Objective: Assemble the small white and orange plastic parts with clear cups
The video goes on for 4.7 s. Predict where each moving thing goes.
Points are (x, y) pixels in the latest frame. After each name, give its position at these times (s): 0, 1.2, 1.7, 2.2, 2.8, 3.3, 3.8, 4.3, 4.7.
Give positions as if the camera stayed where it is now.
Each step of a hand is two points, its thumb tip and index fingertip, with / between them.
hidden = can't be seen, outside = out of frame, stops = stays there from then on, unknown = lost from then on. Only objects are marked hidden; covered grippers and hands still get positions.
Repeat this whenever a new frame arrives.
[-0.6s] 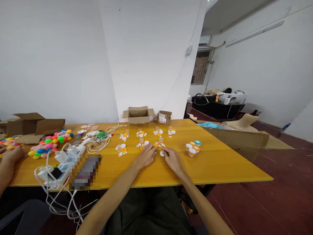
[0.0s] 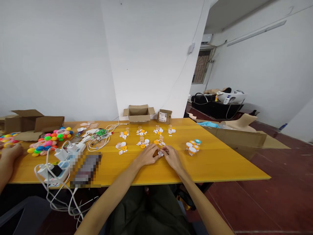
left hand: (160, 155)/(160, 153) (158, 155)/(159, 153) (159, 156)/(157, 156) (158, 155)/(157, 154) (158, 156)/(157, 155) (157, 157)/(156, 155) (156, 156)/(156, 155) (157, 156)/(155, 155) (157, 153)/(153, 152)

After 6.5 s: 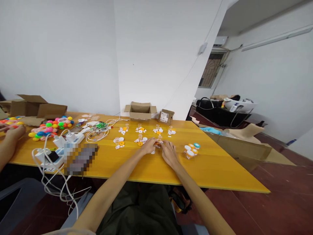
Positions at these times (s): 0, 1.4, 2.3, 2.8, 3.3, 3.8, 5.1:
left hand: (155, 146)/(160, 146) (153, 153)/(156, 150) (153, 150)/(155, 153) (154, 151)/(154, 153) (153, 147)/(153, 149) (155, 148)/(155, 151) (153, 148)/(153, 146)
right hand: (163, 149)/(156, 144) (165, 144)/(164, 143) (164, 146)/(161, 144) (163, 146)/(161, 145) (153, 151)/(152, 146) (153, 150)/(153, 150) (156, 151)/(154, 149)

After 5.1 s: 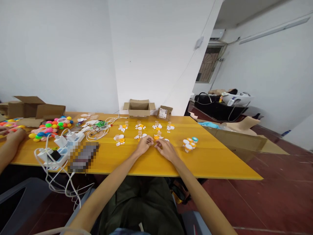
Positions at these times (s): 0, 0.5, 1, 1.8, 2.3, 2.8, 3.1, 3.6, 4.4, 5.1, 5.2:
left hand: (153, 144)/(153, 142) (150, 144)/(155, 144) (151, 144)/(158, 143) (152, 149)/(157, 148) (153, 148)/(159, 147) stops
right hand: (156, 146)/(153, 145) (158, 144)/(156, 145) (158, 143)/(156, 145) (159, 142)/(157, 144) (163, 141)/(161, 143) (162, 141)/(160, 143) (163, 141)/(159, 141) stops

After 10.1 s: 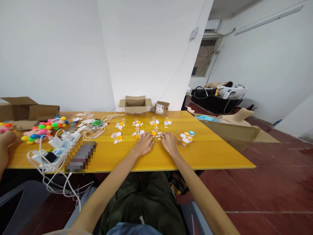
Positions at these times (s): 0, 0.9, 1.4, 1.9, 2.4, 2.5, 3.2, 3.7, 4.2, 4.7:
left hand: (153, 142)/(155, 139) (153, 142)/(155, 138) (153, 142)/(156, 139) (153, 142)/(155, 139) (153, 142)/(155, 139) (153, 142)/(155, 139) (143, 138)/(144, 131) (143, 137)/(142, 135) (143, 136)/(142, 132) (142, 134)/(142, 130)
right hand: (164, 137)/(159, 136) (163, 137)/(158, 134) (162, 137)/(156, 133) (161, 137)/(156, 135) (157, 137)/(151, 134) (157, 137)/(152, 133) (161, 137)/(156, 133) (170, 142)/(166, 136) (159, 140)/(159, 134) (146, 135)/(146, 134)

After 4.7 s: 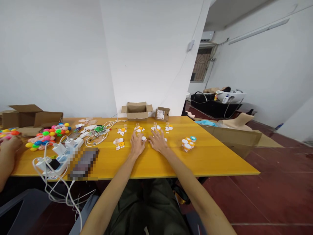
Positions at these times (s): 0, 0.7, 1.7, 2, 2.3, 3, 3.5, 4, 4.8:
bunch of white and orange parts with clear cup: (158, 139) (165, 138) (170, 139) (171, 138) (171, 137) (173, 138) stops
bunch of white and orange parts with clear cup: (139, 139) (140, 140) (140, 139) (140, 139) (141, 139) (148, 138) (154, 138) (157, 138) (157, 138)
left hand: (144, 140)/(143, 135) (145, 141)/(144, 136) (143, 138)/(139, 133) (145, 139)/(140, 133) (149, 139)/(142, 132) (157, 138)/(153, 137) (161, 139)/(158, 138) (166, 139)/(163, 135) (163, 143)/(160, 134)
right hand: (148, 140)/(148, 140) (158, 137)/(158, 140) (159, 141)/(159, 140) (163, 138)/(162, 140) (167, 137)/(165, 138) (173, 134)/(170, 133) (182, 141)/(181, 143) (176, 136)/(173, 136) (176, 133)/(171, 133)

